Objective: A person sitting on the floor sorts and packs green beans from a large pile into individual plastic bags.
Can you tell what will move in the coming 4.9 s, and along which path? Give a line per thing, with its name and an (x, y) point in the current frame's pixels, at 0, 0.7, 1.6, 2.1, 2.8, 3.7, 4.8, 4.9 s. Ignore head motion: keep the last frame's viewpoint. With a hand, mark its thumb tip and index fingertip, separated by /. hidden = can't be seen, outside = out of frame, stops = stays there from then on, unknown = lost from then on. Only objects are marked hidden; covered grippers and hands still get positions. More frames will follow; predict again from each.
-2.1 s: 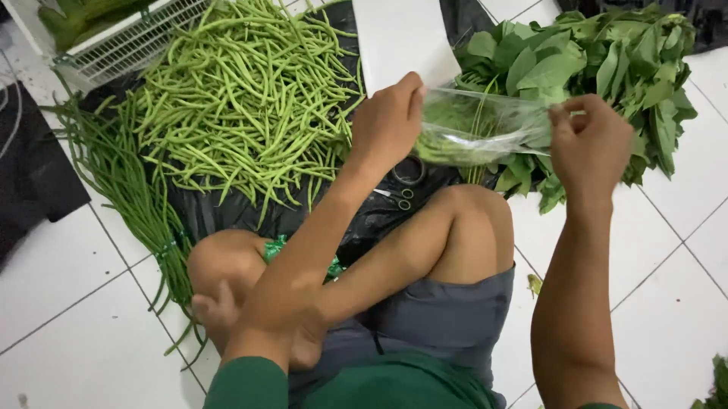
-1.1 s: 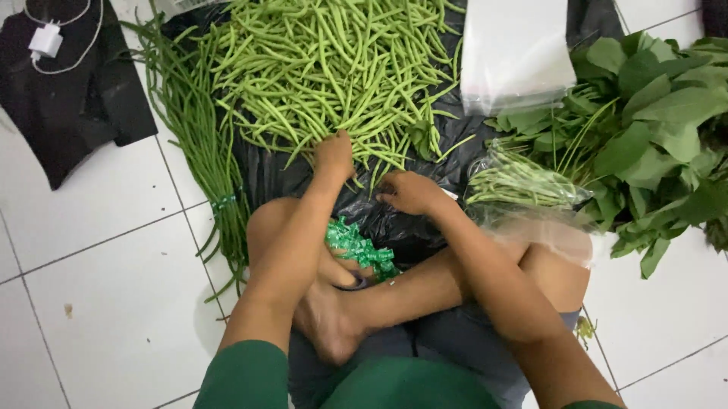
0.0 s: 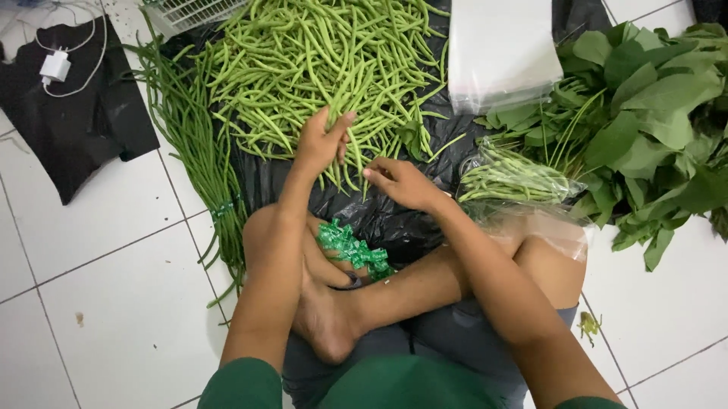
handful of green beans: (340, 119) (363, 124) (357, 120) (366, 127) (379, 116) (399, 117) (342, 118) (343, 121)
left hand: (348, 113)/(332, 109) (374, 111)/(376, 136) (361, 105)/(363, 131) (381, 119)/(383, 146) (386, 121)/(393, 110) (405, 134)/(408, 114) (350, 110)/(358, 121) (353, 119)/(357, 141)
right hand: (369, 172)/(368, 177) (371, 161)/(374, 189) (368, 167)/(379, 183) (372, 159)/(378, 173) (404, 139)/(392, 161) (405, 148)/(389, 138) (388, 187)/(398, 186) (393, 182)/(404, 183)

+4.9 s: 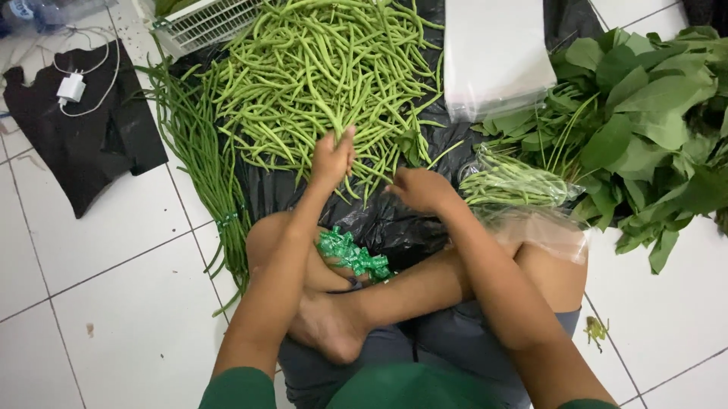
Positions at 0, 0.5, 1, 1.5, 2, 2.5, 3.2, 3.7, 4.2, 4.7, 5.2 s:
handful of green beans: (339, 130) (347, 142) (373, 147) (368, 168) (363, 155) (344, 148) (346, 151) (354, 161) (358, 160) (382, 127) (367, 153)
green leaf with long stem: (416, 148) (416, 148) (412, 145) (409, 133) (408, 132) (399, 162) (402, 173) (389, 180) (388, 170) (417, 165) (654, 138)
left hand: (349, 127)/(353, 148) (357, 136)/(346, 163) (379, 153)/(373, 145) (369, 176)/(369, 167) (367, 156)/(363, 149) (356, 143)/(340, 163) (356, 148)/(346, 166) (374, 158)/(364, 175) (376, 152)/(363, 173) (401, 119)/(393, 120) (376, 158)/(356, 147)
right hand: (389, 187)/(401, 188) (424, 164)/(434, 162) (412, 175)/(424, 161) (419, 158)/(421, 157) (422, 147)/(426, 131) (416, 158)/(415, 149) (407, 160)/(405, 158) (389, 168)/(382, 166) (393, 163)/(387, 162) (432, 148)/(423, 150) (503, 116)/(540, 94)

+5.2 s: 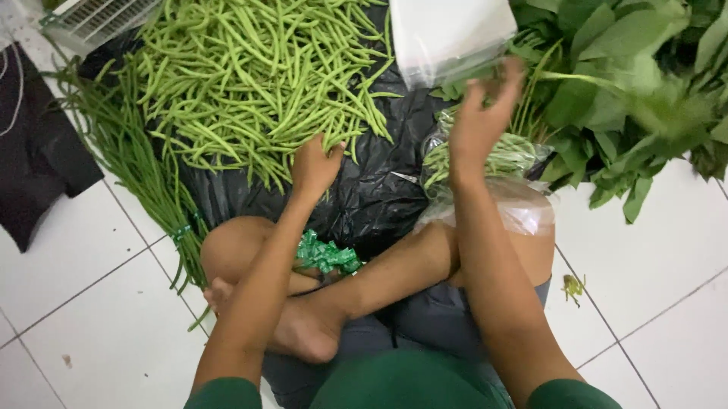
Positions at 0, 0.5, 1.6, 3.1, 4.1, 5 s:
handful of green beans: (331, 141) (337, 151) (335, 152) (347, 152) (352, 158) (332, 145)
green leaf with long stem: (637, 100) (558, 130) stops
left hand: (341, 146)/(319, 136) (344, 167)/(329, 157) (341, 126)/(356, 146) (356, 134)/(367, 157) (354, 126)/(361, 135) (340, 120)/(350, 144)
right hand: (471, 87)/(509, 56) (354, 167)/(360, 160) (346, 141)/(358, 141) (365, 122)/(360, 133) (357, 141)/(349, 146) (355, 135)/(349, 147)

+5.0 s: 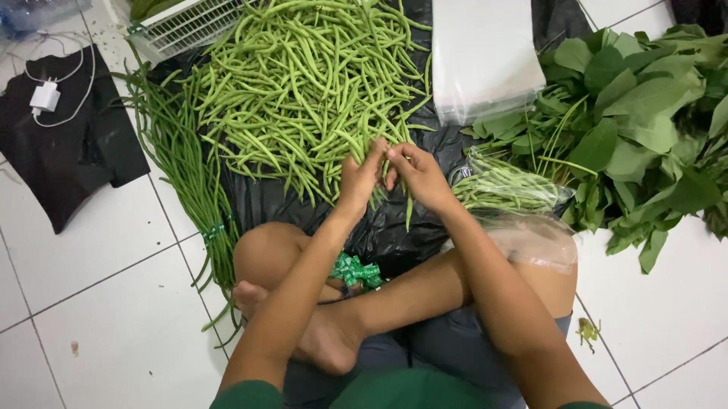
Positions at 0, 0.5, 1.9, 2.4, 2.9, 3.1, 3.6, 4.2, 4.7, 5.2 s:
handful of green beans: (369, 159) (370, 159) (359, 168) (360, 169) (353, 161) (358, 157) (390, 158) (405, 143) (499, 124) (515, 129)
left hand: (380, 137)/(385, 160) (375, 141)/(385, 158) (388, 153)/(374, 173) (393, 155)/(380, 181) (382, 148)/(377, 172) (381, 148)/(378, 172) (399, 163)/(390, 163) (407, 171)/(393, 133) (449, 185)/(445, 147) (459, 232)/(449, 227)
right hand: (391, 152)/(383, 163) (417, 144)/(398, 158) (383, 176)/(367, 180) (382, 173)/(363, 178) (384, 173)/(372, 173) (376, 171)/(369, 165) (370, 175)/(379, 160) (397, 157)/(389, 148) (488, 118)/(466, 120) (477, 128)/(489, 157)

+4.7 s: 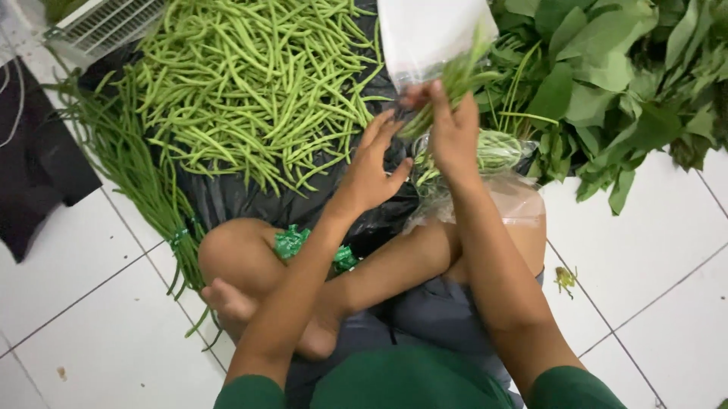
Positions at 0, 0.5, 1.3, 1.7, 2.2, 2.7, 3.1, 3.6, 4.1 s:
clear plastic bag of green beans: (491, 170) (474, 177) (451, 199) (426, 201) (425, 190) (443, 186) (440, 202) (435, 181) (438, 181)
handful of green beans: (449, 86) (465, 89) (477, 138) (467, 142) (453, 142) (468, 150) (412, 167) (419, 172) (426, 172)
left hand: (410, 158)/(402, 120) (429, 206)/(419, 201) (390, 183)/(394, 195) (372, 215)/(391, 215) (387, 205)/(385, 203) (384, 195)/(397, 167) (382, 196)/(395, 157) (382, 216)/(399, 166) (376, 215)/(397, 172)
right hand: (436, 81)/(416, 87) (428, 94)/(444, 123) (486, 157)/(489, 154) (462, 152)/(462, 152) (453, 169)/(454, 146) (450, 181)/(473, 162) (379, 181)/(393, 169) (432, 186)/(430, 171) (448, 165)/(454, 159)

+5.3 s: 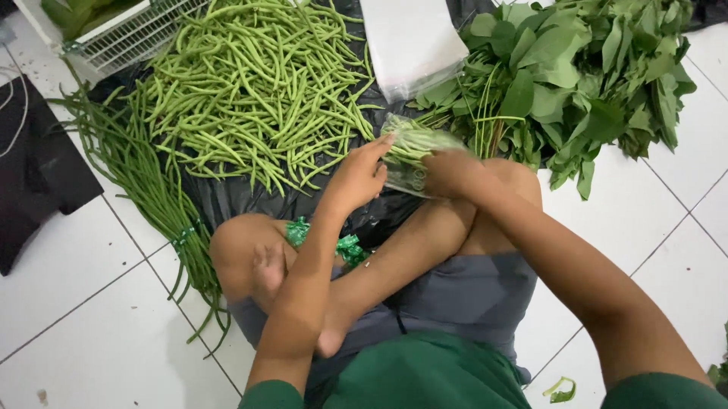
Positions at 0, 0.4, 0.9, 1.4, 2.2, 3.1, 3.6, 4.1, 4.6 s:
clear plastic bag of green beans: (423, 155) (441, 116) (424, 125) (431, 136) (424, 134) stops
small handful of green beans: hidden hidden hidden hidden hidden (312, 155) (313, 149) (335, 133) (344, 155)
left hand: (381, 164)/(390, 136) (435, 104)/(423, 83) (435, 184)/(424, 154) (416, 200)/(402, 201) (372, 154)/(366, 146) (312, 176)/(323, 155) (319, 155)/(315, 154) (322, 121)/(332, 126) (324, 138)/(336, 140)
right hand: (428, 187)/(431, 167) (452, 134)/(455, 100) (433, 166)/(448, 137) (441, 193)/(439, 187) (480, 208)/(476, 197) (416, 181)/(412, 181) (398, 176)/(391, 175) (373, 170)/(367, 167) (370, 178)/(371, 175)

